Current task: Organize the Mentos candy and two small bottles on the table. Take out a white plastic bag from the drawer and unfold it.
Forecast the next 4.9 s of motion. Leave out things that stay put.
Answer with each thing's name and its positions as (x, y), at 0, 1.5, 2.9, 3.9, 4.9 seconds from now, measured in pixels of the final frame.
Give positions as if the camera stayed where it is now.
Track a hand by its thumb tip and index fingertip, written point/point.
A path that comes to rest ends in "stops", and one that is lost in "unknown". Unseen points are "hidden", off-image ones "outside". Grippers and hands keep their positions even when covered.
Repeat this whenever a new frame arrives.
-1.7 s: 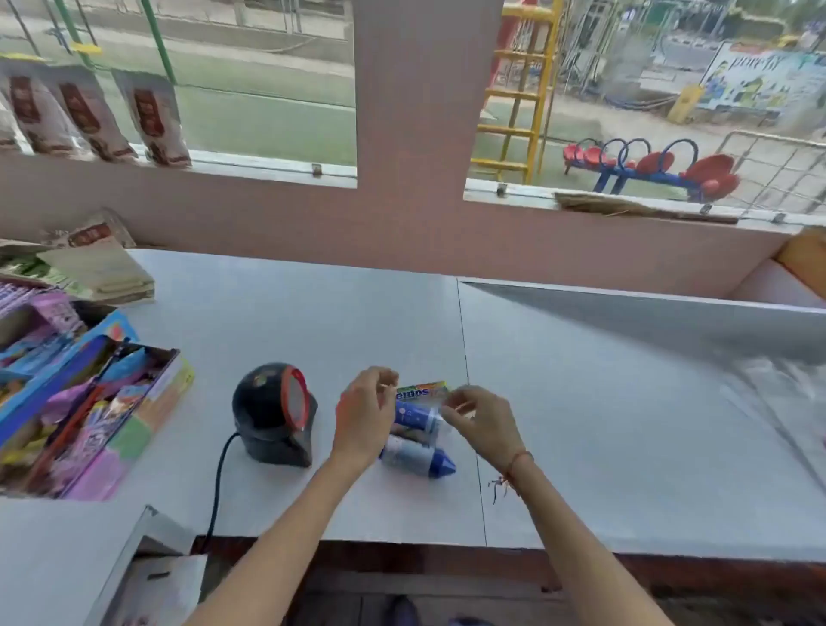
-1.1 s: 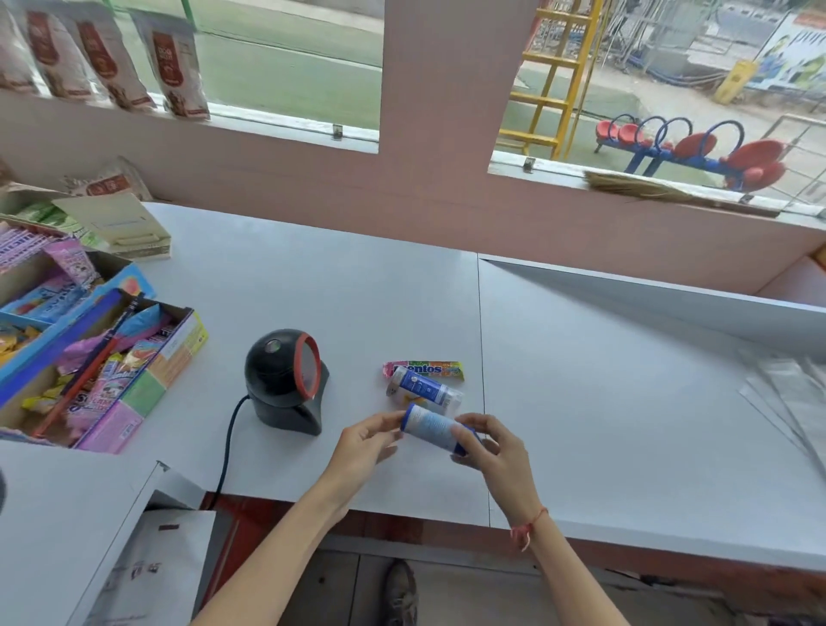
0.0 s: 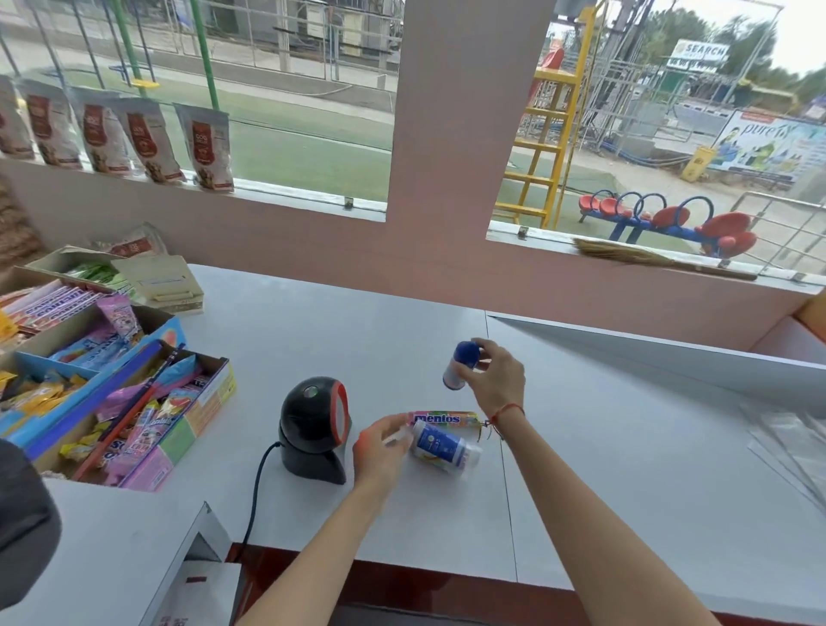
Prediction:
small white bottle with clear cap and blue label: (443, 447) (416, 351) stops
Mentos candy roll: (443, 421) (443, 421) (385, 436) (444, 426) (444, 426)
white plastic bag with red logo: (200, 595) (200, 595) (200, 595) (200, 595) (428, 462)
left hand: (414, 436)/(413, 418) (413, 425)/(399, 394) (390, 482)/(380, 468) (271, 601)/(282, 576) outside/(383, 580)
right hand: (455, 366)/(469, 344) (409, 363)/(426, 336) (375, 429)/(385, 418) (356, 556)/(339, 547) (557, 477)/(561, 445)

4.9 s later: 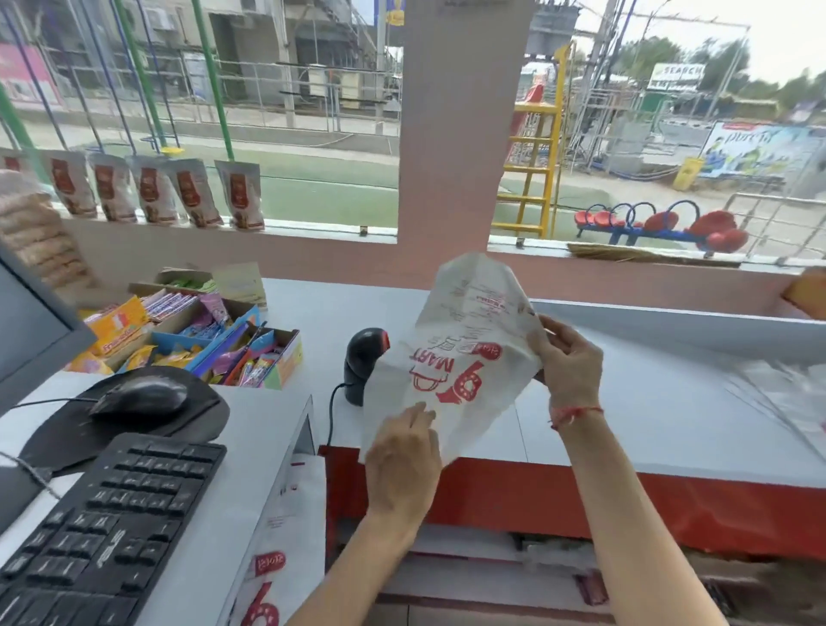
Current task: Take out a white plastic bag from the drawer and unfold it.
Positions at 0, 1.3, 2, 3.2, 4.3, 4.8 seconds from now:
white plastic bag with red logo: (454, 355) (556, 384) (526, 370) (576, 347) (548, 344) (520, 285)
left hand: (432, 438)/(433, 410) (566, 331)/(555, 343) (563, 297)/(550, 312) (546, 263)/(551, 259) (537, 257)/(549, 263) (500, 226)/(507, 242)
right hand: (531, 333)/(534, 319) (594, 339)/(586, 345) (559, 314)/(552, 320) (626, 281)/(621, 274) (570, 333)/(573, 332) (506, 280)/(505, 278)

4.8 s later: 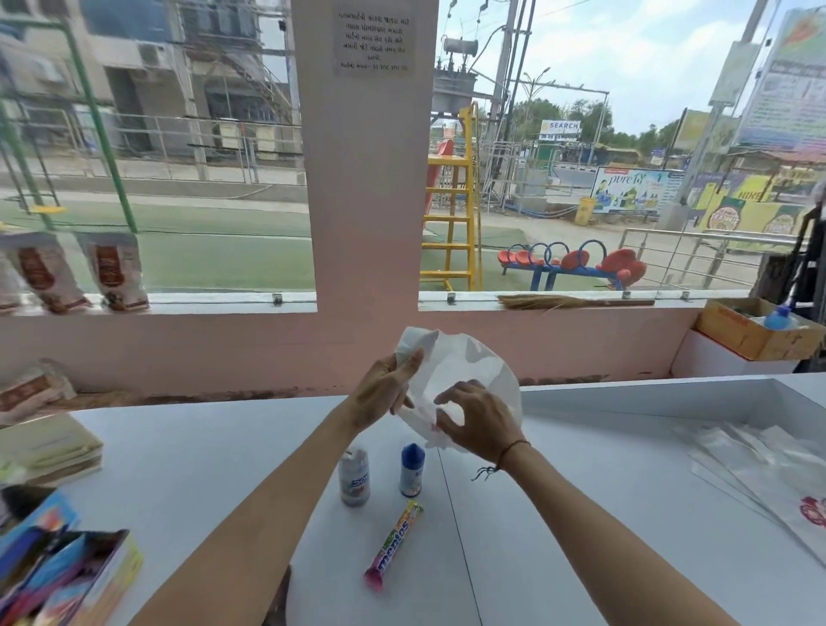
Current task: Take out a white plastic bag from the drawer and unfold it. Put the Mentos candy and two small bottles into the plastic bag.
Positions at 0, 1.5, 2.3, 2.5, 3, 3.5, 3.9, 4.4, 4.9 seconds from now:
small white bottle with clear cap and blue label: (354, 475) (354, 475) (380, 390) (379, 404) (379, 404) (379, 404) (379, 404) hidden hidden
Mentos candy roll: (394, 543) (394, 543) (394, 543) (394, 543) (379, 431) (408, 463) (408, 463) hidden hidden
white plastic bag with red logo: (458, 383) (398, 378) (381, 384) (387, 391) (387, 394) (392, 402) (384, 416) (388, 336) (394, 394)
left hand: (422, 352)/(435, 373) (367, 363)/(380, 366) (357, 355)/(373, 369) (357, 358)/(373, 369) (359, 372)/(371, 377) (356, 370)/(369, 372) (357, 378)/(376, 388) (331, 203)/(328, 208) (373, 331)/(362, 341)
right hand: (440, 413)/(438, 406) (356, 430)/(359, 417) (404, 396)/(383, 374) (385, 462)/(387, 453) (405, 421)/(399, 420) (437, 436)/(458, 410) (435, 435)/(439, 432) (447, 226)/(459, 199) (443, 312)/(432, 300)

